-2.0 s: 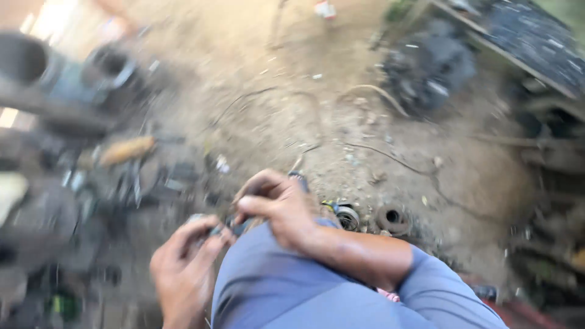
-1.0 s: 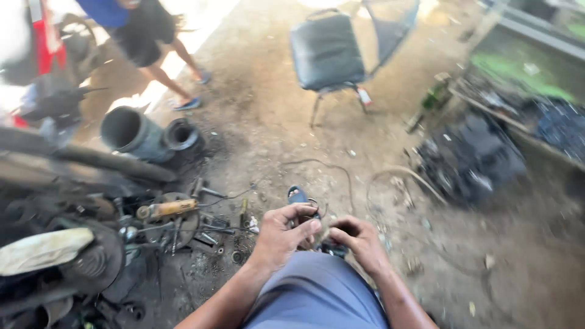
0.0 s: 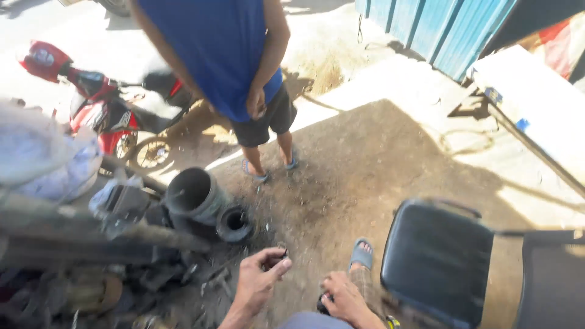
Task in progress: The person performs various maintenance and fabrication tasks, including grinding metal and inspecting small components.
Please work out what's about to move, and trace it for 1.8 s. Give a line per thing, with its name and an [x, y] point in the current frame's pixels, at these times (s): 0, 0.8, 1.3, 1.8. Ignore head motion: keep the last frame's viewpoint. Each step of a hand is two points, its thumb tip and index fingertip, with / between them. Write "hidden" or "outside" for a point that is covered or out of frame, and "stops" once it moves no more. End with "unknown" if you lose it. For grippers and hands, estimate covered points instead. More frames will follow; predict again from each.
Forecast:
small dark metal part with curved clip: [282, 255] [338, 75] [316, 6] outside
left hand: [290, 261]/[288, 255] [344, 74]/[341, 77] [323, 5]/[319, 8] outside
right hand: [324, 297]/[322, 288] [373, 137]/[379, 143] [362, 63]/[368, 68] [347, 4]/[351, 10]

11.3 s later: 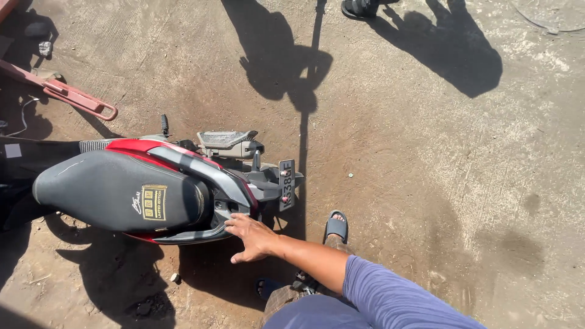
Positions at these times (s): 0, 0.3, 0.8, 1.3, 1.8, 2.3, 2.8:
small dark metal part with curved clip: hidden [255, 243] [282, 114] outside outside outside outside
steel vernier caliper: hidden [276, 263] [297, 128] outside outside outside outside
left hand: [28, 201]/[27, 192] [264, 245]/[255, 240] [289, 117]/[284, 114] outside outside outside outside
right hand: [233, 262]/[225, 229] [338, 198]/[348, 193] [391, 111]/[402, 114] [418, 41]/[420, 47] outside outside outside

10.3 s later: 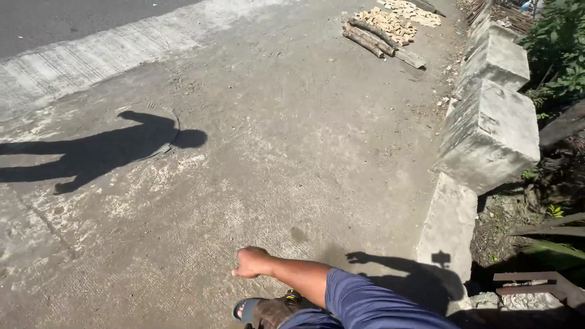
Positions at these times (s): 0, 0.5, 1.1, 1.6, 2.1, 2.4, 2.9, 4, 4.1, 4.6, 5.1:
right hand: [235, 272]/[244, 265] [293, 251]/[288, 244] outside outside outside unknown

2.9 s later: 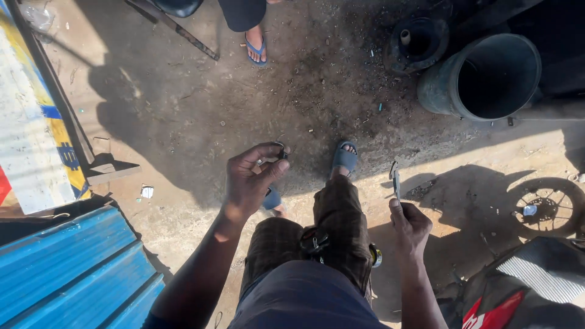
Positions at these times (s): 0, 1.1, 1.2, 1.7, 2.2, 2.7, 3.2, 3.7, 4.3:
small dark metal part with curved clip: [282, 154] outside outside outside outside outside outside outside outside
steel vernier caliper: [397, 187] outside outside [507, 57] [499, 23] outside outside outside outside
left hand: [288, 162]/[284, 151] outside outside outside outside outside outside outside outside
right hand: [393, 201]/[389, 213] outside outside [546, 31]/[521, 46] [528, 7]/[514, 31] outside outside outside outside

